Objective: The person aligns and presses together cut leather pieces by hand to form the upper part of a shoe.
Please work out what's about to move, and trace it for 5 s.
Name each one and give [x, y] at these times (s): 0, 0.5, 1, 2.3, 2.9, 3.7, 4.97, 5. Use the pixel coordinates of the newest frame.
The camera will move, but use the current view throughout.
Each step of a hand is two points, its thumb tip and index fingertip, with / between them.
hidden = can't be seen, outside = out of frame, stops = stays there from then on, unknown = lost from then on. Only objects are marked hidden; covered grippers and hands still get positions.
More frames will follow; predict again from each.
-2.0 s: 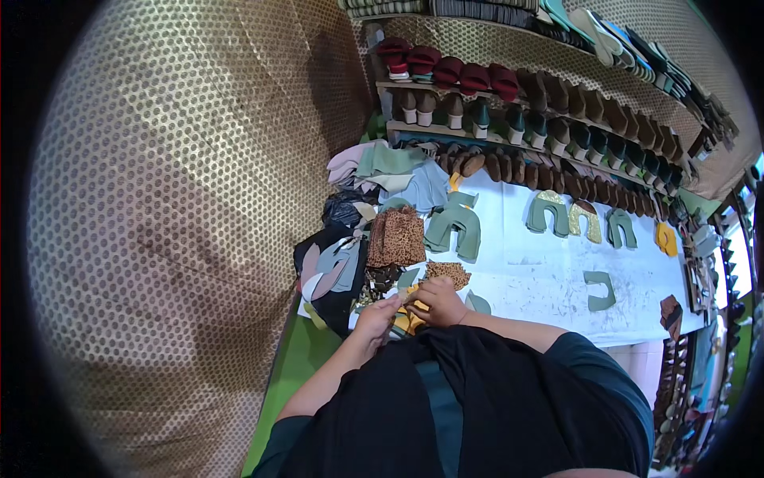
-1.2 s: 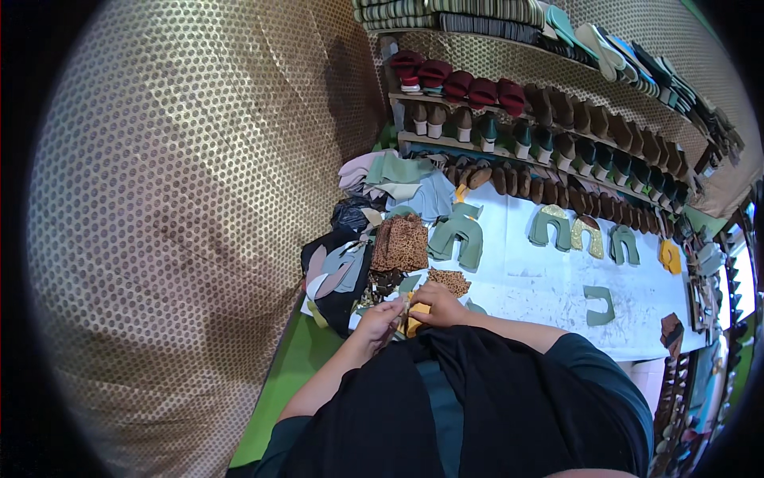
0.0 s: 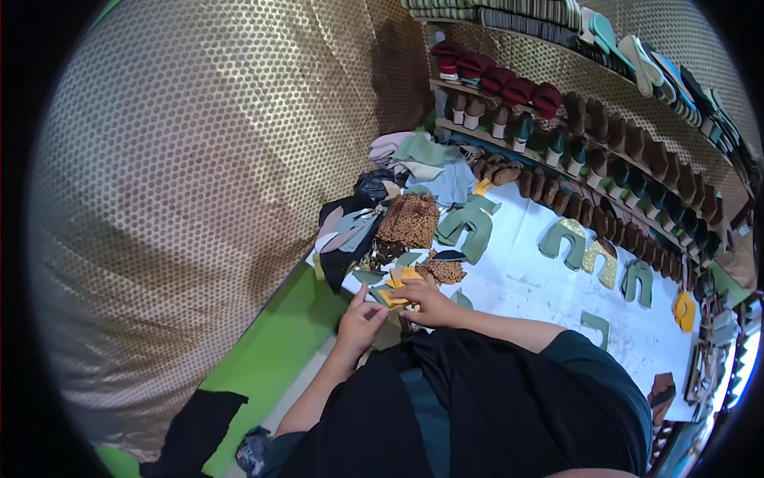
gold glitter toe piece: hidden [414, 311] [428, 288] [439, 284] [434, 286] [434, 275] [437, 262] [437, 262]
green U-shaped leather upper: [603, 330] [603, 330] [603, 330] [429, 282] [425, 282] [424, 273] stops
left hand: [386, 312]/[384, 309] [375, 319]/[365, 301] [357, 336]/[353, 325] [415, 305]/[411, 283] [427, 308]/[424, 268] [426, 299]/[428, 253] [426, 291]/[429, 246] [426, 291]/[429, 246]
right hand: [403, 315]/[393, 296] [411, 304]/[410, 299] [435, 285]/[433, 272] [447, 280]/[443, 270] [441, 279]/[436, 271] [442, 267]/[434, 259] [437, 288]/[433, 283] [437, 288]/[433, 283]

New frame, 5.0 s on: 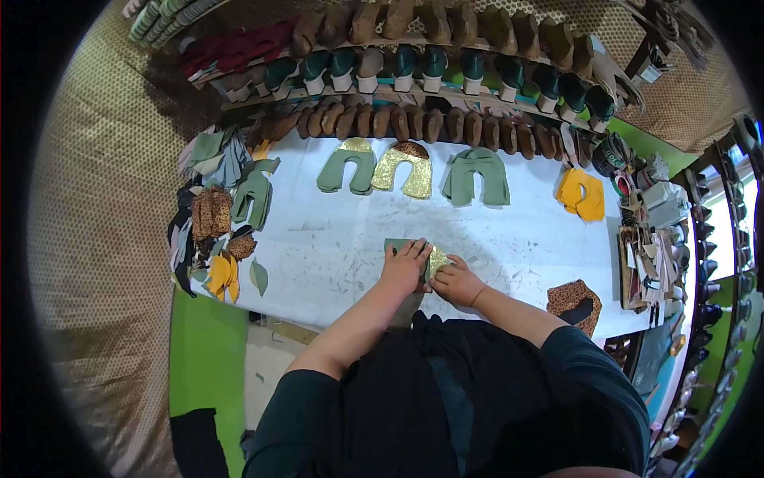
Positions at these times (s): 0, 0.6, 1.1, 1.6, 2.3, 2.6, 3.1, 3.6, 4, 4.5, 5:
green U-shaped leather upper: [425, 266] [426, 264] [426, 263] [431, 262] [431, 262] [431, 262] [431, 253] [429, 251] [430, 253] stops
right hand: [437, 288]/[433, 283] [439, 280]/[436, 274] [439, 277]/[436, 272] [445, 282]/[441, 277] [442, 290]/[437, 284] [444, 286]/[438, 278] [447, 268]/[440, 252] [439, 264]/[432, 244] [441, 268]/[434, 252] [440, 266]/[435, 240] [442, 260]/[447, 238]

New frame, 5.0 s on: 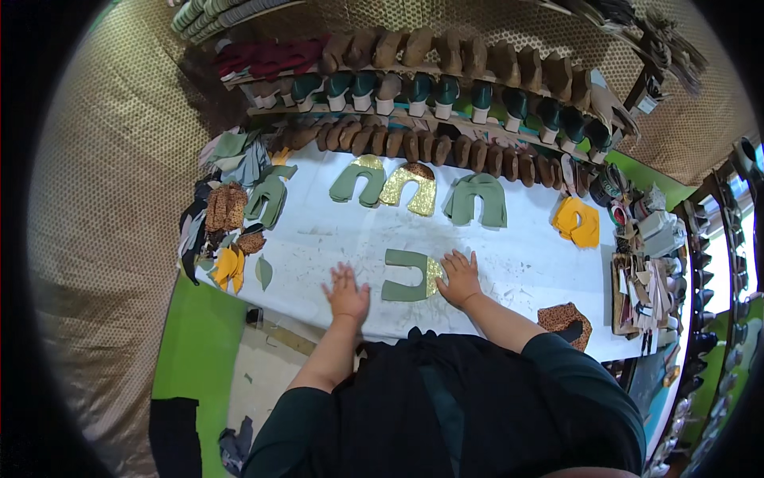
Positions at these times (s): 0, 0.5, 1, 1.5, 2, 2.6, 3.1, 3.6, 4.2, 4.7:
gold glitter toe piece: [434, 276] [434, 277] [381, 222] [365, 159] [363, 165] [370, 163] stops
green U-shaped leather upper: [424, 276] [425, 274] [368, 228] [361, 169] [356, 177] [365, 172] stops
green U-shaped leather upper: [480, 185] [480, 185] [480, 185] [480, 185] [480, 185] [480, 185] [479, 186] [480, 187] [481, 182] [398, 248]
right hand: [438, 280]/[444, 259] [434, 282]/[435, 271] [381, 226]/[379, 215] [373, 164]/[375, 149] [367, 182]/[369, 161] [371, 231]/[371, 206] [490, 203]/[491, 189] [496, 205]/[492, 197] [479, 201]/[480, 197] [405, 250]/[407, 245]

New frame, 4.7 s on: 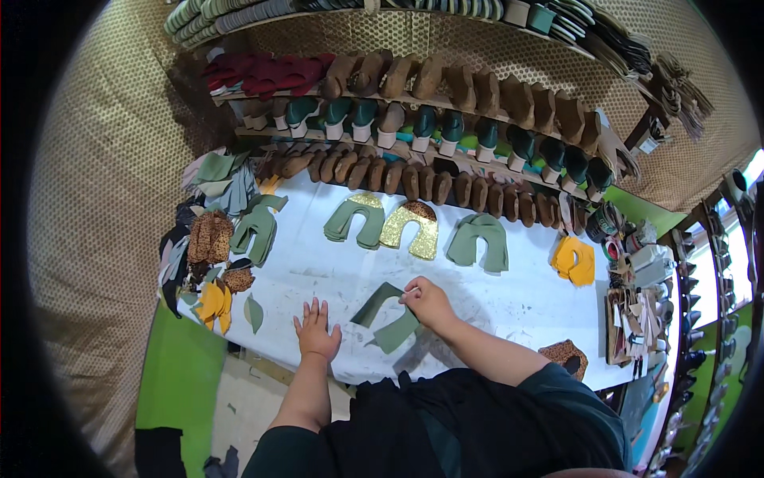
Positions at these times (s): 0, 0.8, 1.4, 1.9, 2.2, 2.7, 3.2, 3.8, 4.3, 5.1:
right hand: [406, 296]/[408, 290] [402, 320]/[400, 292] [424, 351]/[422, 320] [432, 374]/[417, 356] [431, 368]/[420, 343] [429, 363]/[424, 317] [432, 352]/[436, 302] [438, 338]/[452, 299] [438, 340]/[449, 304] [441, 343]/[451, 308]

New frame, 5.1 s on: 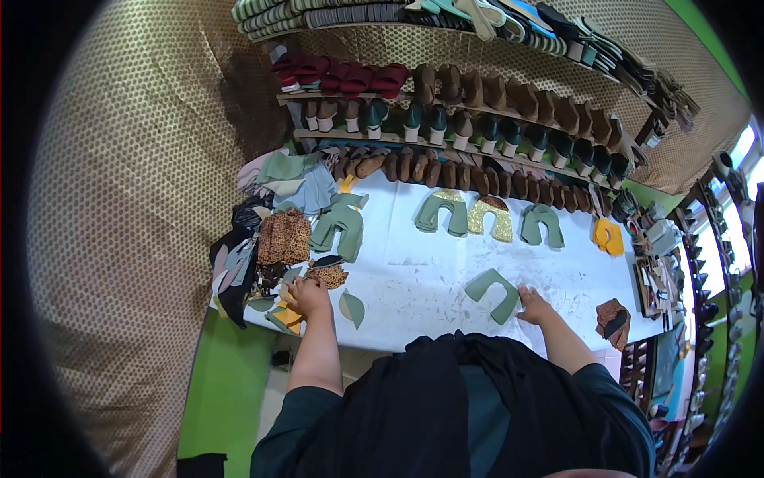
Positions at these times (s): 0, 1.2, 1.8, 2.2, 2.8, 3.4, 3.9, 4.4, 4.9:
yellow half-moon leather piece: hidden hidden [315, 300] [357, 294] [384, 313] stops
left hand: [322, 284]/[315, 283] [300, 309]/[291, 302] [331, 309]/[331, 293] [351, 300]/[351, 289] [385, 325]/[386, 313] [363, 320]/[350, 302] [358, 319]/[355, 310] [357, 318]/[357, 314] [374, 321]/[371, 310]

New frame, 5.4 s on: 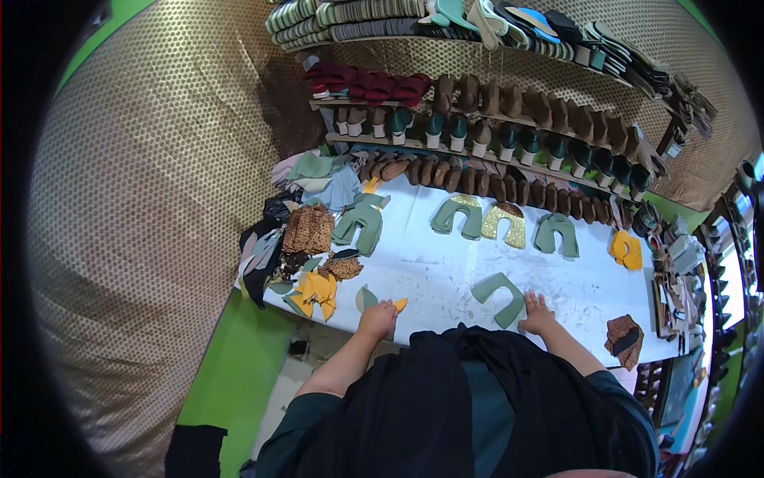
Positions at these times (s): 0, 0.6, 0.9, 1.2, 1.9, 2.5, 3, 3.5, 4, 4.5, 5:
yellow half-moon leather piece: [398, 306] [374, 283] [333, 279] [357, 293] stops
leopard-print toe piece: hidden hidden hidden hidden [351, 267] [351, 267] [345, 265] [348, 266] [346, 262] [344, 252] [349, 252]
left hand: [398, 314]/[394, 309] [371, 288]/[370, 290] [341, 291]/[339, 291] [358, 302]/[353, 304] [341, 278]/[329, 266] [341, 266]/[338, 268] [349, 277]/[342, 264] [346, 268]/[342, 268] [343, 266]/[344, 268] [346, 261]/[343, 259] [357, 263]/[354, 257]

